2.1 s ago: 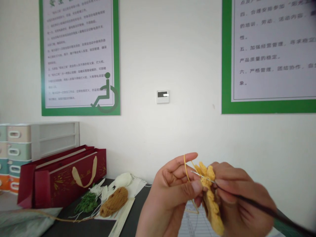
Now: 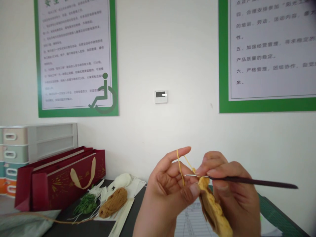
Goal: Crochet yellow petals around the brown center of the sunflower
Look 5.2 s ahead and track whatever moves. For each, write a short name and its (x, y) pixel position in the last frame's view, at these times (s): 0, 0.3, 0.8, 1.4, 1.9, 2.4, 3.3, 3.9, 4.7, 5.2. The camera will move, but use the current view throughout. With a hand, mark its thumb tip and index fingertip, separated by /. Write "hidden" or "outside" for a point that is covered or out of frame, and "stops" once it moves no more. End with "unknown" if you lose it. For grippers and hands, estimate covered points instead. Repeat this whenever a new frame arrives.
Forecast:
crochet hook with dark handle: (241, 180) (237, 173) (253, 176) (247, 213) (245, 197) (225, 206) hidden (238, 169) (222, 167) (214, 168)
yellow and brown crocheted sunflower: (212, 205) (202, 204) (199, 203) (197, 202) (201, 192) (195, 184) (213, 204) (204, 210) (196, 213) (198, 197)
left hand: (206, 185)/(188, 149) (202, 182)/(190, 156) (199, 181)/(190, 158) (194, 179)/(187, 160) (200, 175)/(181, 152) (194, 173)/(181, 153) (217, 197)/(203, 163) (200, 195)/(200, 178) (213, 200)/(206, 192) (202, 179)/(190, 153)
right hand: (216, 181)/(211, 178) (226, 178)/(219, 176) (230, 182)/(224, 180) (208, 201)/(207, 202) (217, 184)/(213, 183) (203, 187)/(202, 190) unknown

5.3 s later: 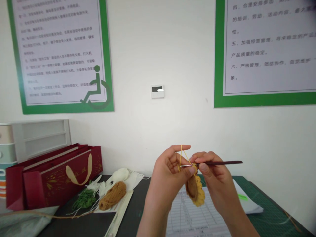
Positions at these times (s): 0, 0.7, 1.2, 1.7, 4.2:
crochet hook with dark handle: (213, 163) (215, 154) (219, 154) (222, 156) (233, 181)
left hand: (201, 169)/(191, 148) (193, 164)/(185, 147) (192, 165)/(186, 150) (191, 167)/(185, 152) (205, 177)/(186, 151)
right hand: (200, 162)/(197, 164) (203, 155)/(199, 158) (207, 153)/(201, 158) (206, 156)/(200, 159) (225, 179)/(223, 182)

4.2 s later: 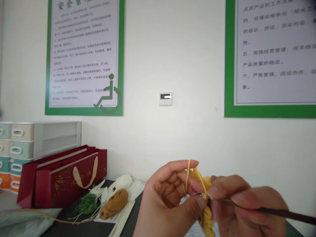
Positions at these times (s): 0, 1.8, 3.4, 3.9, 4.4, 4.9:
crochet hook with dark handle: (257, 209) (254, 219) (240, 214) (244, 213) (231, 176) (254, 215)
yellow and brown crocheted sunflower: (205, 204) (218, 207) (211, 195) (207, 191) (207, 207) (220, 213)
left hand: (221, 200)/(197, 165) (216, 185)/(202, 157) (214, 182)/(186, 150) (207, 179)/(183, 150) (206, 180)/(190, 153) (223, 196)/(205, 161)
right hand: (245, 204)/(243, 208) (232, 214)/(226, 205) (213, 201)/(225, 197) (218, 197)/(220, 195) (220, 171)/(219, 188) (238, 203)/(236, 204)

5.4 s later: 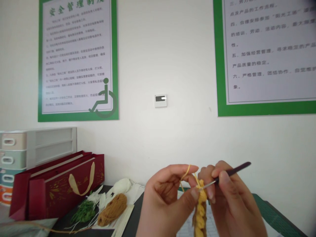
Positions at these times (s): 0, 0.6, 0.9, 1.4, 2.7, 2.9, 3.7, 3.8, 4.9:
crochet hook with dark handle: (226, 175) (234, 189) (226, 180) (228, 176) (226, 175) (225, 173) (256, 208) (255, 214) (250, 203)
yellow and brown crocheted sunflower: (200, 212) (204, 208) (203, 210) (202, 209) (199, 207) (199, 210) (196, 214) (197, 213) (195, 188)
left hand: (205, 187)/(194, 168) (200, 181)/(186, 160) (199, 180)/(187, 160) (199, 179)/(186, 157) (196, 179)/(182, 156) (199, 181)/(185, 157) (196, 180)/(188, 161) (196, 180)/(189, 160) (191, 184)/(179, 161)
right hand: (222, 173)/(215, 184) (208, 179)/(207, 180) (211, 177)/(208, 177) (215, 175)/(210, 176) (215, 174)/(209, 176) (216, 172)/(210, 173) (229, 199)/(221, 194) (226, 204)/(220, 195) (229, 193)/(224, 188)

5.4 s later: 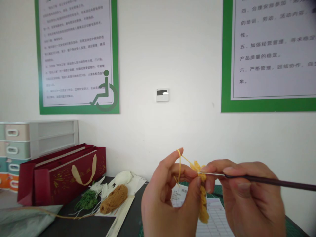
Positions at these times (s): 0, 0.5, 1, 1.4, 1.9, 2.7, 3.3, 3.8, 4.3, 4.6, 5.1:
crochet hook with dark handle: (257, 179) (260, 175) (262, 176) (265, 195) (257, 212) (256, 202) (236, 174) (237, 169) (259, 176) (263, 201) (255, 215)
yellow and brown crocheted sunflower: (201, 191) (201, 178) (203, 193) (205, 198) (202, 197) (200, 198) (208, 199) (202, 193) (208, 206) (211, 207) (214, 206)
left hand: (199, 176)/(181, 151) (200, 175)/(183, 152) (203, 171)/(186, 151) (203, 172)/(189, 152) (201, 172)/(188, 152) (203, 180)/(186, 151) (200, 184)/(185, 156) unknown
right hand: (236, 180)/(231, 177) (239, 176)/(232, 174) (239, 177)/(232, 176) (240, 191)/(235, 187) (232, 198)/(229, 194) (229, 193)/(232, 191) (236, 176)/(226, 181) (237, 173)/(228, 179) (237, 182)/(228, 181) (232, 193)/(227, 188) (229, 207)/(227, 193)

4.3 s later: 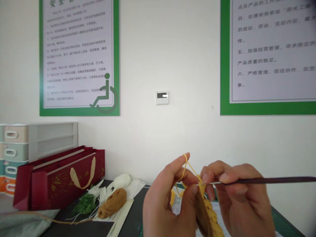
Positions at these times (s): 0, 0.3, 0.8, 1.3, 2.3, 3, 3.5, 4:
crochet hook with dark handle: (257, 180) (261, 205) (254, 219) (244, 214) (256, 175) (241, 174) (220, 174) hidden
yellow and brown crocheted sunflower: (207, 211) (210, 211) (214, 210) (213, 206) (205, 208) (198, 212) (193, 206) (204, 212)
left hand: (195, 181)/(189, 158) (193, 185)/(191, 159) (206, 181)/(187, 154) (208, 182)/(187, 152) (201, 181)/(189, 155) (208, 192)/(194, 163) (199, 178)/(186, 155) (216, 191)/(199, 161)
right hand: (236, 186)/(227, 184) (231, 197)/(226, 192) (229, 211)/(225, 197) (217, 198)/(223, 198) (233, 171)/(221, 178) (227, 171)/(217, 180) (208, 166)/(208, 185) unknown

